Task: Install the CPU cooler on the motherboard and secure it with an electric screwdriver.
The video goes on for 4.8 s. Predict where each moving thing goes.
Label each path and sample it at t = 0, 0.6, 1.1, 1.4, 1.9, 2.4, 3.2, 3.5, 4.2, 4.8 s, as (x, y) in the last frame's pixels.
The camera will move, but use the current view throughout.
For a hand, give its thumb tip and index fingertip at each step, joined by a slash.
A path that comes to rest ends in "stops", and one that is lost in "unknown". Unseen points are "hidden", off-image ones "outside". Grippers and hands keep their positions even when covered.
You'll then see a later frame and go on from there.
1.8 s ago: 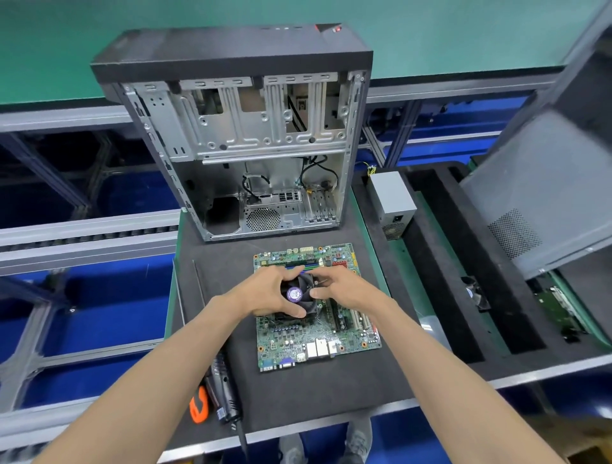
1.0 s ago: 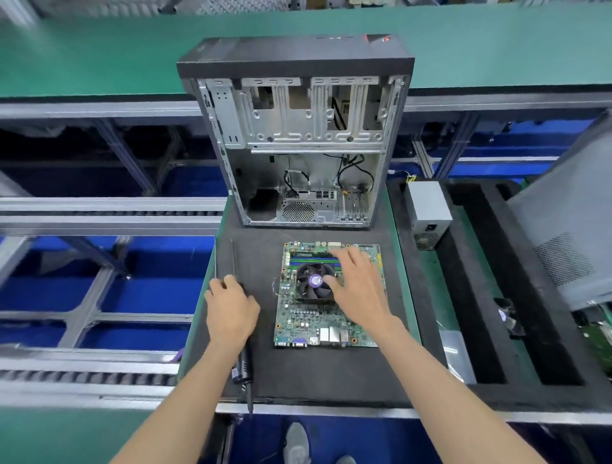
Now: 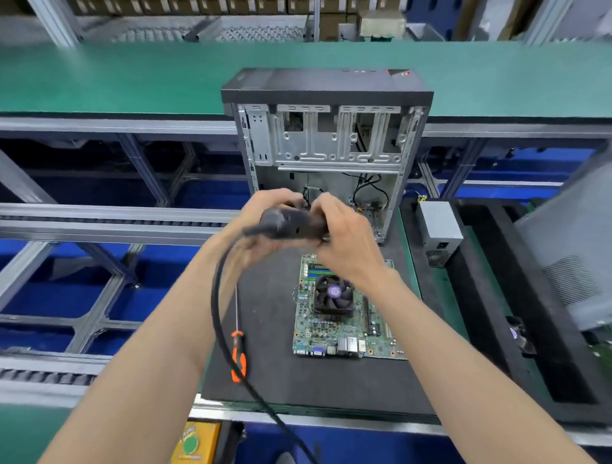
black corded electric screwdriver: (295, 224) (330, 190) (326, 187) (317, 197) (307, 199) (305, 198) (313, 193) (311, 192) (303, 196) (389, 211)
left hand: (300, 199)/(310, 209) (306, 289)/(312, 281) (311, 289)/(313, 284) (313, 288)/(310, 284) (312, 287)/(309, 285) (312, 286)/(311, 285) (311, 289)/(309, 286) (311, 289)/(309, 284) (312, 289)/(309, 282) (348, 305)/(358, 303)
right hand: (317, 236)/(317, 216) (336, 148)/(322, 172) (302, 183)/(308, 188) (301, 194)/(308, 203) (294, 211)/(290, 208) (290, 211)/(286, 201) (300, 210)/(291, 197) (296, 206)/(292, 201) (290, 213)/(284, 207) (362, 222)/(360, 211)

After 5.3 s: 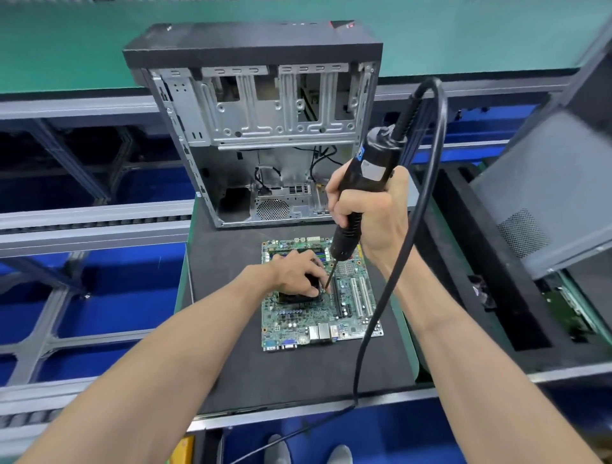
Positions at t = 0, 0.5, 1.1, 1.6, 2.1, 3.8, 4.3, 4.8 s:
black corded electric screwdriver: (362, 189) (353, 195) (326, 197) (349, 192) (351, 192) (356, 169) (342, 169) (330, 169)
left hand: (316, 291)/(326, 291) (317, 291)/(327, 293) (316, 290)/(330, 292) (316, 291)/(321, 293) (316, 289)/(321, 290) (317, 292)/(316, 264) stops
right hand: (331, 206)/(327, 194) (328, 214)/(323, 204) (307, 223)/(297, 208) (325, 218)/(320, 202) (326, 215)/(319, 199) (330, 185)/(323, 168) unknown

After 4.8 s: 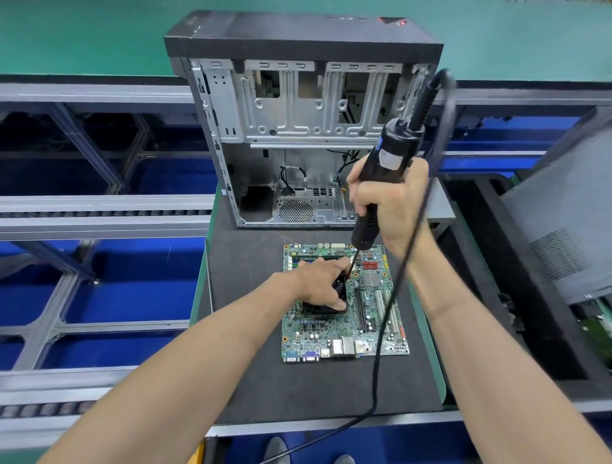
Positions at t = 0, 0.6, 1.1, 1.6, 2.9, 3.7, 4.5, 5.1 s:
black corded electric screwdriver: (382, 180) (386, 179) (391, 178) (412, 166) (313, 213) (313, 211) (298, 214) (299, 213)
left hand: (342, 305)/(344, 273) (344, 302)/(344, 269) (346, 303)/(346, 270) (297, 266)/(305, 258) (297, 308)/(298, 306) (296, 307)/(296, 299) (290, 311)/(291, 305) (290, 315)/(291, 302)
right hand: (354, 200)/(351, 187) (359, 205)/(357, 188) (370, 197)/(360, 180) (369, 180)/(376, 170) (292, 246)/(279, 222) (294, 254)/(279, 227) (278, 253)/(265, 231) (277, 249)/(268, 227)

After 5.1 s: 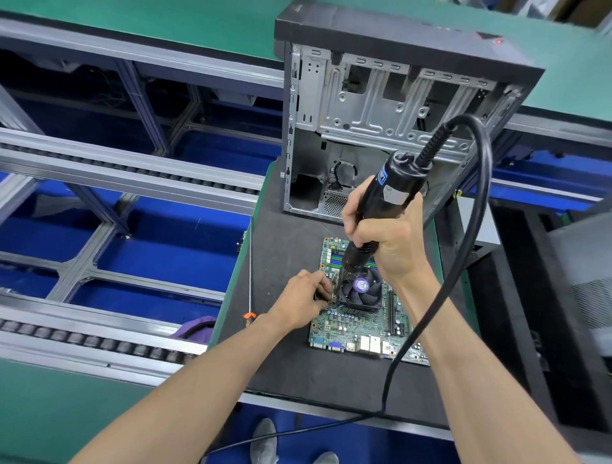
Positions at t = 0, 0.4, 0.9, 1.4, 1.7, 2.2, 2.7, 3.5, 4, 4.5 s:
black corded electric screwdriver: (382, 207) (376, 206) (376, 203) (465, 186) (498, 195) (482, 199) (474, 194) (467, 191) (463, 190) (491, 192)
left hand: (323, 303)/(328, 292) (323, 304)/(326, 292) (324, 304)/(326, 293) (335, 277)/(349, 260) (388, 297)/(391, 273) (386, 301)/(386, 279) stops
right hand: (353, 236)/(349, 214) (347, 237)/(343, 217) (347, 235)/(348, 217) (419, 211)/(415, 186) (455, 215)/(461, 190) (445, 212)/(449, 193) (436, 210)/(437, 192) unknown

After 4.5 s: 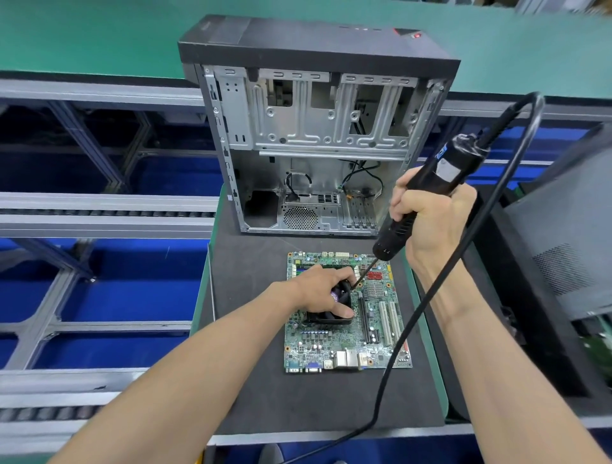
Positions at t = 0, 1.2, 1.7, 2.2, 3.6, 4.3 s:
black corded electric screwdriver: (427, 192) (407, 195) (394, 196) (401, 199) (415, 235) (411, 232)
left hand: (354, 311)/(352, 285) (354, 310)/(351, 285) (354, 312)/(349, 284) (353, 321)/(351, 277) (354, 320)/(353, 287) (302, 282)/(314, 272)
right hand: (393, 209)/(396, 196) (378, 221)/(376, 200) (365, 223)/(372, 205) (372, 225)/(363, 198) (384, 267)/(378, 243) (383, 262)/(368, 233)

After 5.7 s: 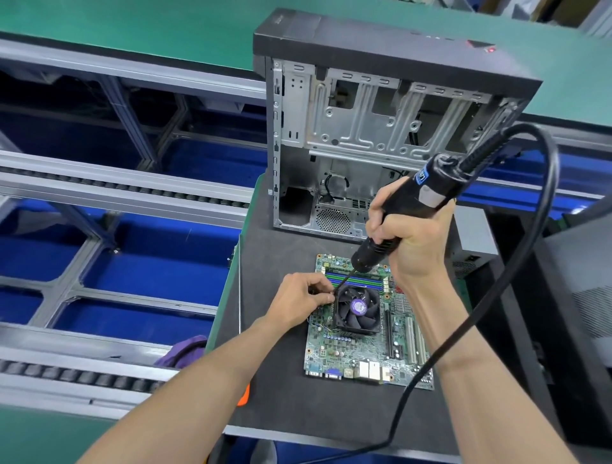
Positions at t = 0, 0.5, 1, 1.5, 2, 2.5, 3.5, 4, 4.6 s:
black corded electric screwdriver: (406, 210) (384, 206) (362, 201) (367, 200) (390, 223) (337, 285) (262, 356) (263, 344) (263, 344)
left hand: (334, 297)/(332, 293) (330, 300)/(329, 294) (329, 301)/(330, 293) (329, 298)/(330, 293) (321, 297)/(330, 290) (311, 250)/(330, 254) (278, 285)/(256, 284) (342, 287)/(339, 271) (359, 339)/(368, 287)

